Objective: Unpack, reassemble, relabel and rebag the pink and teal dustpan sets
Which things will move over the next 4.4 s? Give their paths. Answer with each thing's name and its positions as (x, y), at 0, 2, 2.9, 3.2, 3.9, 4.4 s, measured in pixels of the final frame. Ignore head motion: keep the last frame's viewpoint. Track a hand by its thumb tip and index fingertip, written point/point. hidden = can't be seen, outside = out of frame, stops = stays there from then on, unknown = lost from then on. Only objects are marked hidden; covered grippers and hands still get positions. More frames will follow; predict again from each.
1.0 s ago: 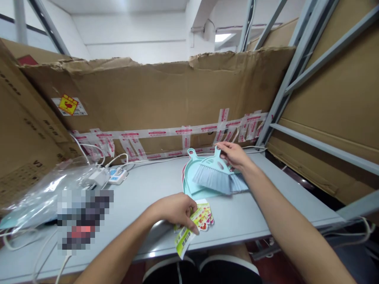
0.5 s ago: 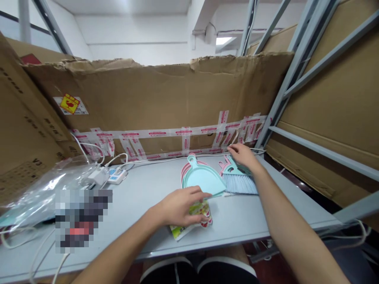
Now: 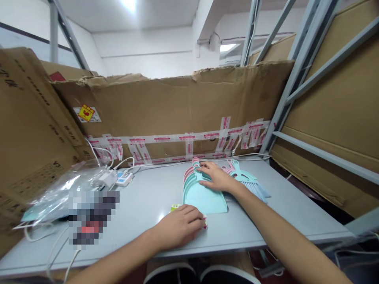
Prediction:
bunch of green and yellow paper labels: (188, 215) (133, 214) stops
teal brush with blue bristles: (244, 179) (269, 179) (257, 174) (249, 181) (224, 206) (199, 199)
teal dustpan: (204, 193) (215, 183) (181, 173) (174, 168) (176, 176) (174, 182)
left hand: (200, 231)/(205, 228) (218, 190)/(210, 176) (182, 167)/(187, 158) (176, 169)/(168, 158) (178, 172)/(177, 164) (192, 179)/(193, 175)
right hand: (200, 182)/(195, 168) (239, 166)/(235, 161) (246, 152)/(251, 152) unknown

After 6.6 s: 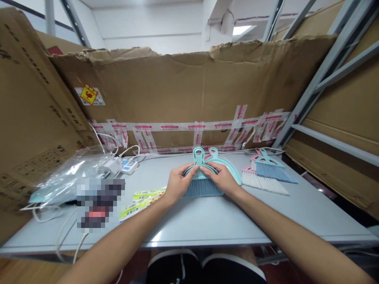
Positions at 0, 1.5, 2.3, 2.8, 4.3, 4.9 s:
teal brush with blue bristles: (200, 178) (170, 164) (150, 173) (141, 170) (147, 167) (147, 167)
teal dustpan: (199, 173) (173, 162) (155, 170) (146, 166) stops
left hand: (198, 168)/(200, 164) (163, 156)/(164, 153) (152, 158)/(154, 155) (166, 165)/(163, 158) (145, 107)/(155, 116) (203, 152)/(194, 160)
right hand: (200, 169)/(198, 167) (203, 162)/(203, 163) (201, 165)/(201, 168) (195, 173)/(195, 175) (168, 226)/(164, 209) (215, 149)/(213, 150)

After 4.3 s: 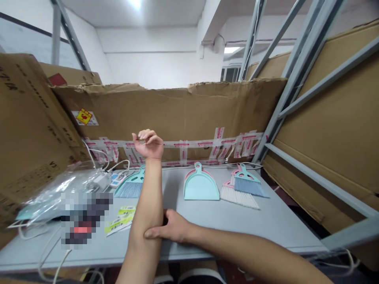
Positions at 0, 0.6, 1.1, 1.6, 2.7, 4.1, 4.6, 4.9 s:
teal brush with blue bristles: (247, 179) (247, 179) (247, 179) (242, 179) (195, 188) (181, 190) stops
teal dustpan: (201, 185) (201, 187) (202, 186) (201, 186) (188, 185) (182, 185) stops
left hand: (134, 132)/(143, 140) (186, 170)/(178, 176) (176, 177)/(171, 181) (186, 178)/(180, 180) (181, 181)/(187, 178) stops
right hand: (145, 243)/(146, 226) (198, 167)/(197, 166) (203, 168)/(203, 160) (238, 162)/(244, 162) (200, 172)/(199, 166) (183, 183)/(183, 179) stops

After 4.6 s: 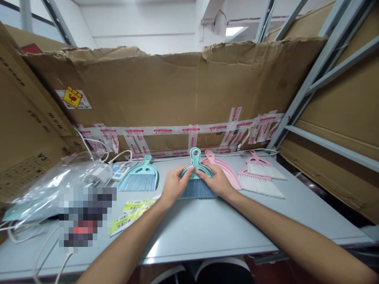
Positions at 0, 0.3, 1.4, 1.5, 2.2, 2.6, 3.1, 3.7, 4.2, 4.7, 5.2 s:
teal brush with blue bristles: (196, 179) (196, 179) (196, 179) (195, 179) (177, 170) (178, 172) (180, 172) (171, 171) stops
teal dustpan: (195, 174) (195, 174) (196, 174) (195, 174) (178, 167) (179, 169) (182, 169) (170, 169) stops
pink dustpan: (224, 171) (224, 171) (224, 171) (224, 171) (224, 171) (224, 171) (224, 171) (218, 178) (207, 196) (209, 195) (204, 190)
left hand: (194, 169)/(197, 166) (193, 169)/(197, 164) (193, 168)/(196, 165) (193, 168)/(197, 165) (172, 164)/(171, 158) (170, 167)/(173, 158) (177, 165)/(179, 158) (193, 170)/(195, 162) (203, 180)/(203, 175) (200, 174)/(200, 174) (194, 167)/(195, 170)
right hand: (196, 171)/(195, 167) (196, 171)/(195, 167) (196, 172)/(195, 167) (196, 172)/(195, 167) (191, 183)/(189, 174) (191, 186)/(188, 180) (197, 171)/(195, 173) (214, 161)/(211, 161) (221, 157)/(223, 159) (249, 153)/(258, 153) (242, 156)/(247, 158)

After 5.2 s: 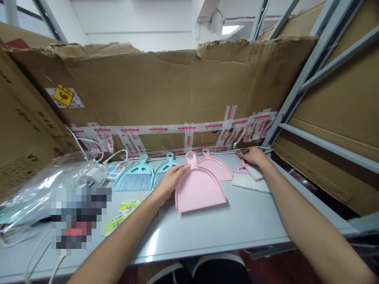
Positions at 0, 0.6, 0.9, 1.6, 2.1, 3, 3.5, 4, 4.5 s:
pink dustpan: (199, 188) (193, 184) (186, 186) (183, 184) (189, 176) (184, 178) (182, 178) (183, 174) (189, 169)
pink dustpan: (215, 166) (215, 166) (215, 166) (215, 166) (215, 166) (215, 166) (215, 166) (211, 168) (229, 167)
pink brush with white bristles: (250, 166) (228, 176) (210, 182) (194, 183) (189, 178) (186, 181) (185, 180) (185, 176) (190, 170)
left hand: (190, 165)/(191, 169) (186, 165)/(187, 172) (188, 166)/(190, 172) (196, 175)/(193, 173) (189, 167)/(191, 165) (191, 167)/(190, 170) (190, 167)/(190, 171) (181, 163)/(181, 161) (180, 169)/(183, 159)
right hand: (238, 154)/(243, 156) (214, 158)/(215, 158) (201, 164)/(202, 158) (198, 164)/(196, 150) (194, 168)/(193, 163) (192, 171)/(191, 168) (191, 171)/(191, 168) (217, 160)/(216, 156) (237, 162)/(232, 159)

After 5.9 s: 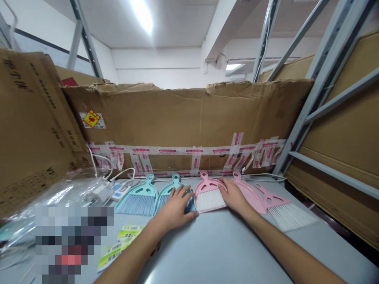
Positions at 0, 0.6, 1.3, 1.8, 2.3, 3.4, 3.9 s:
pink dustpan: (249, 195) (249, 195) (232, 195) (217, 209) (207, 207) (207, 207) (203, 219)
pink brush with white bristles: (278, 204) (278, 204) (278, 204) (278, 204) hidden (253, 221) (220, 222)
left hand: (198, 215)/(196, 195) (198, 211)/(200, 200) (210, 210)/(206, 185) (202, 207)/(202, 186) (198, 205)/(199, 197) (199, 195)/(200, 188) (212, 213)/(211, 202)
right hand: (220, 183)/(216, 179) (224, 176)/(228, 187) (210, 190)/(209, 198) (241, 177)/(242, 177) unknown

